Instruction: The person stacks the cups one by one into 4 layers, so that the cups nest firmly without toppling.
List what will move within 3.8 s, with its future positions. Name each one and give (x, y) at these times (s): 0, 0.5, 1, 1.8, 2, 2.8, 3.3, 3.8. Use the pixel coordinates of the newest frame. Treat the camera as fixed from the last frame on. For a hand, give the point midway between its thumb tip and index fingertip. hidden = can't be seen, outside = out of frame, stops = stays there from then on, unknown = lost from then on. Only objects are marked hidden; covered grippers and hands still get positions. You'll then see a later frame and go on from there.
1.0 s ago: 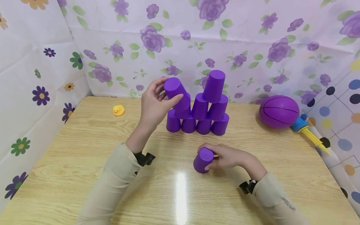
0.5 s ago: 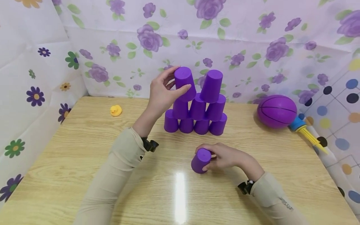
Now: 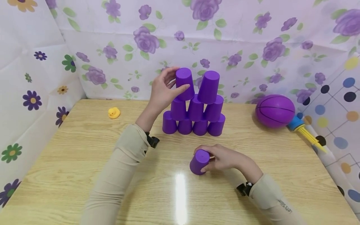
purple plastic cup: (199, 162) (199, 162) (200, 162) (203, 154) (206, 140) (215, 80) (210, 55) (202, 59)
right hand: (196, 161) (196, 162) (196, 162) (199, 153) (202, 140) (209, 77) (206, 52) (197, 56)

